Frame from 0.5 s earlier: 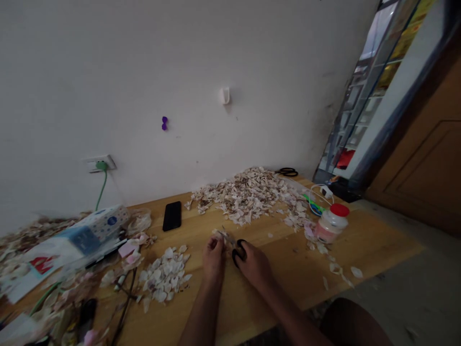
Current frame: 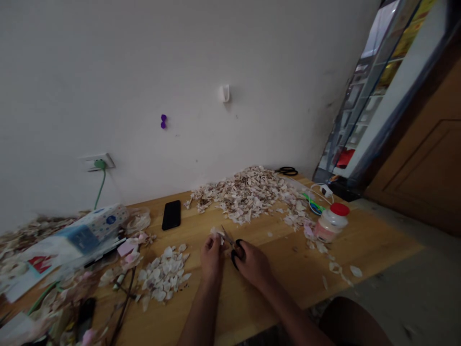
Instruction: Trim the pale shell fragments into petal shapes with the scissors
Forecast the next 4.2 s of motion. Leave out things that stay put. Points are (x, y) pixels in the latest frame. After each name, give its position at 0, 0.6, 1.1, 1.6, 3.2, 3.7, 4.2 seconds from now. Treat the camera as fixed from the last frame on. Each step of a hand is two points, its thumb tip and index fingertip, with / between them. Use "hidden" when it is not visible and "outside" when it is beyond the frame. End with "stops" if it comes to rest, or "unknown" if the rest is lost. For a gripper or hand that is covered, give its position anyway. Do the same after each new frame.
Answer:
black-handled scissors: (233, 246) (233, 248) (233, 248) (234, 248) (269, 258) (241, 251) (254, 241)
right hand: (236, 253)/(236, 248) (235, 253)/(235, 252) (234, 253)/(236, 253) (235, 251)/(235, 250) (271, 263)/(272, 256) (243, 256)/(244, 253) (251, 246)/(252, 240)

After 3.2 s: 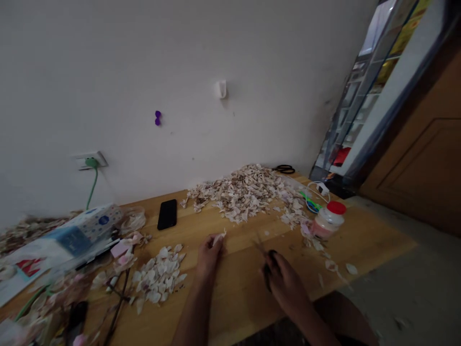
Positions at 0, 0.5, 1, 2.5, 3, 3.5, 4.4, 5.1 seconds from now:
black-handled scissors: (265, 258) (237, 251) (250, 240) (229, 248) stops
right hand: (267, 262)/(268, 256) (239, 256)/(240, 252) (247, 246)/(248, 239) (231, 254)/(233, 255) stops

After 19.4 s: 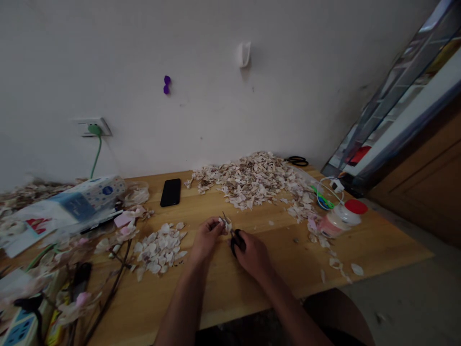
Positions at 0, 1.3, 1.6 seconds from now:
black-handled scissors: (233, 235) (231, 236) (258, 239)
left hand: (226, 223)/(226, 224) (217, 227)/(219, 230) (220, 224)/(221, 224)
right hand: (235, 241)/(235, 238) (236, 243)/(234, 238) (249, 241)/(245, 237)

